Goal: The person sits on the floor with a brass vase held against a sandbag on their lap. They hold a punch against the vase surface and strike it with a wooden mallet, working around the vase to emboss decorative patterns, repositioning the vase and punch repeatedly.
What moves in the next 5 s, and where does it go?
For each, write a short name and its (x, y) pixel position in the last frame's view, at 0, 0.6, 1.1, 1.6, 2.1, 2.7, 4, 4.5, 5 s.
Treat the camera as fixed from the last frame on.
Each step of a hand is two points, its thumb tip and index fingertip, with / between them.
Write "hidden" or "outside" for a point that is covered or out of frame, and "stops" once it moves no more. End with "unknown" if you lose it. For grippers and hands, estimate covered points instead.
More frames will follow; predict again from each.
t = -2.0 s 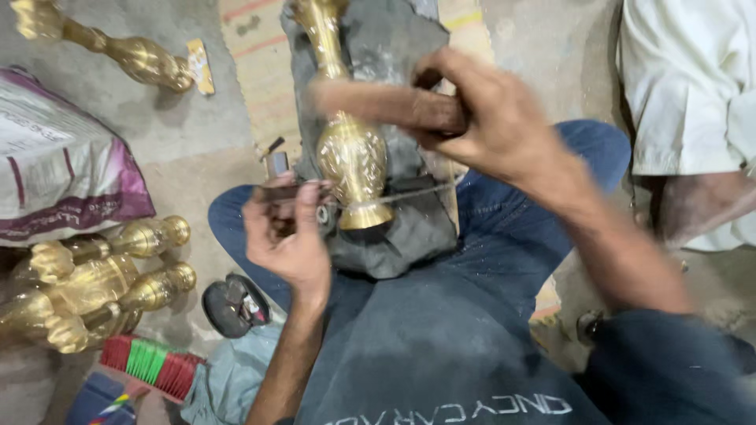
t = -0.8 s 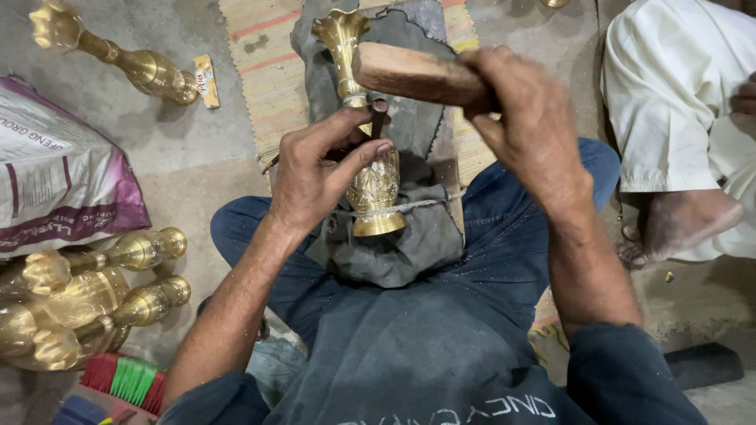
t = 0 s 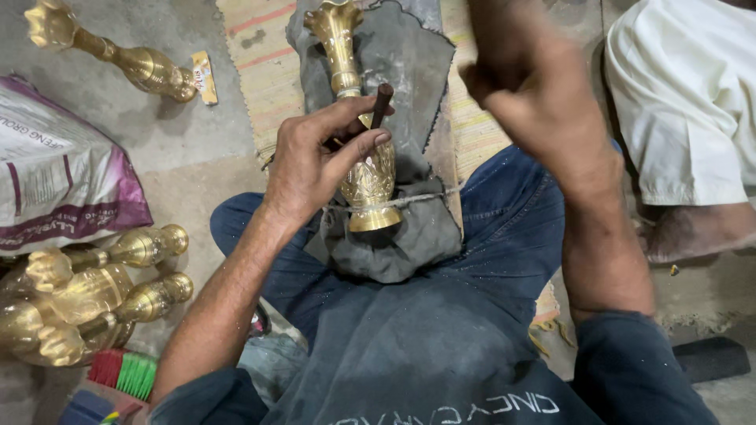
wooden mallet stick: (502, 29) (464, 74) (498, 56) (499, 51) (471, 71) (472, 75) (459, 104) (459, 99) (452, 108)
dark metal punch: (378, 114) (381, 119) (376, 131) (376, 129) (375, 133) (375, 138) (361, 151) (358, 152) hidden
left hand: (383, 138)/(376, 111) (381, 145)/(380, 111) (378, 153)/(376, 113) (375, 153)/(372, 119) (375, 158)/(375, 124) (372, 161)/(375, 124) (362, 165)/(363, 131) (357, 167)/(359, 142) (356, 174)/(360, 148)
right hand: (473, 81)/(490, 49) (488, 90)/(507, 69) (471, 96)/(502, 76) (467, 96)/(486, 53) (470, 108)/(484, 93) (485, 94)/(500, 62) (495, 99)/(494, 86) (494, 89)/(491, 73) (484, 108)/(473, 80)

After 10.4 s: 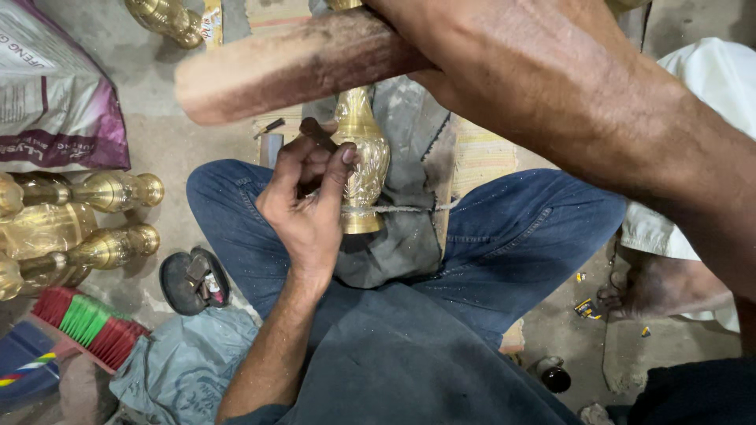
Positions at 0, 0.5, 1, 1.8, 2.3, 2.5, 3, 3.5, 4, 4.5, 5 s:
wooden mallet stick: hidden hidden (368, 76) (414, 91) (427, 97) (444, 98) (456, 104) (467, 53) (399, 101) (485, 42) (446, 29)
dark metal punch: (327, 142) (329, 147) (332, 150) hidden hidden hidden hidden (278, 141) (314, 152) (388, 82) (383, 81)
left hand: (344, 151)/(321, 142) (345, 153)/(322, 142) (348, 154)/(325, 144) (356, 164)/(332, 152) (362, 170)/(342, 156) (359, 167)/(339, 158) (366, 172)/(348, 163) (304, 145)/(289, 142) (322, 158)/(317, 141) (397, 102)/(386, 69) (391, 102)/(378, 75)

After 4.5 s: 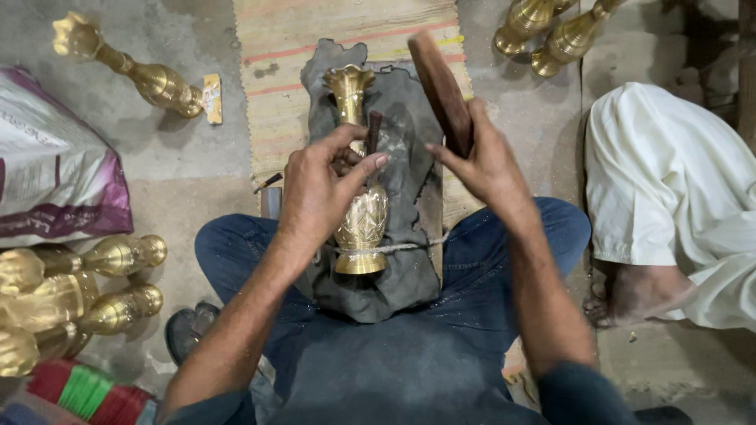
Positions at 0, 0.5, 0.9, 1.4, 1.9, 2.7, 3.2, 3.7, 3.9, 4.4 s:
wooden mallet stick: (448, 104) (414, 95) (413, 101) (430, 83) (428, 85) (431, 86) (458, 67) (441, 76) (419, 118) (434, 72)
left hand: (381, 160)/(369, 134) (377, 160)/(363, 139) (375, 161)/(363, 139) (376, 160)/(362, 137) (377, 159)/(366, 135) (376, 161)/(365, 137) (372, 165)/(361, 139) (377, 168)/(363, 143) (372, 162)/(365, 149) (370, 162)/(362, 144)
right hand: (430, 148)/(464, 114) (427, 125)/(428, 98) (429, 121)/(427, 96) (428, 118)/(445, 98) (425, 134)/(430, 110) (420, 134)/(433, 114) (434, 94)/(473, 89) (432, 118)/(458, 105) (442, 127)/(438, 100) (424, 103)/(445, 79)

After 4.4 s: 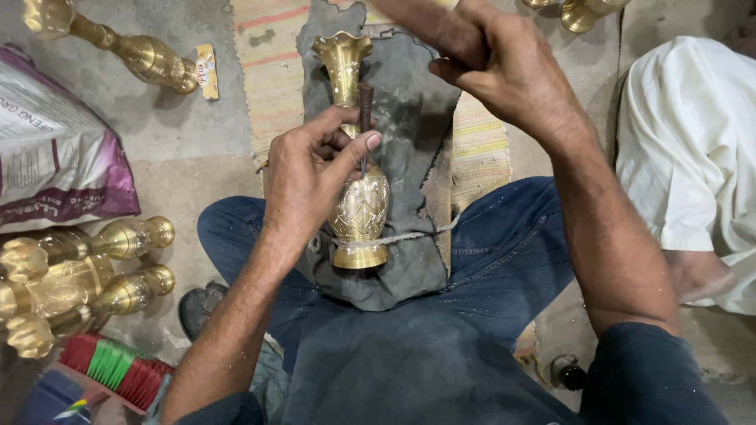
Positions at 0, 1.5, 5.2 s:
wooden mallet stick: (446, 31) (323, 41) hidden
dark metal punch: (365, 122) (319, 156) (328, 149)
left hand: (373, 140)/(364, 119) (335, 156)/(320, 163) (350, 156)/(337, 153)
right hand: (436, 69)/(460, 39) (357, 26)/(349, 5) unknown

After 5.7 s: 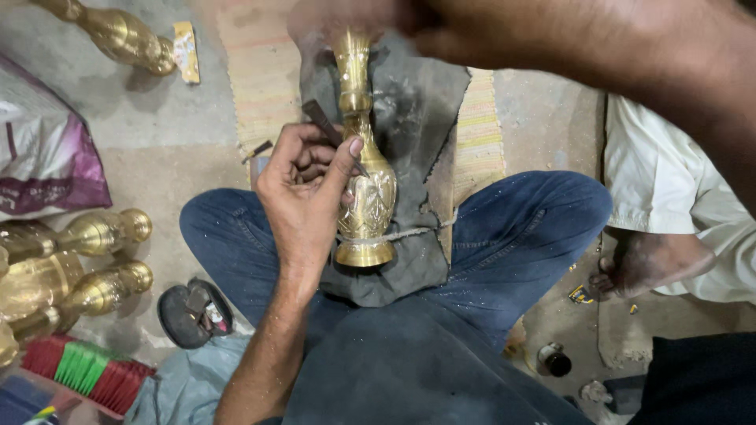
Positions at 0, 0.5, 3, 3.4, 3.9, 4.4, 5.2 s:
wooden mallet stick: hidden (384, 12) hidden (422, 56) (427, 50) (437, 25) (384, 115)
dark metal punch: (333, 135) (339, 134) (359, 123) (361, 125) (366, 128) (371, 126) (274, 214)
left hand: (354, 143)/(339, 139) (358, 148)/(345, 145) (373, 144)/(363, 126) (375, 147)/(364, 125) (378, 149)/(364, 132) (381, 152)/(369, 129) (280, 213)/(277, 200)

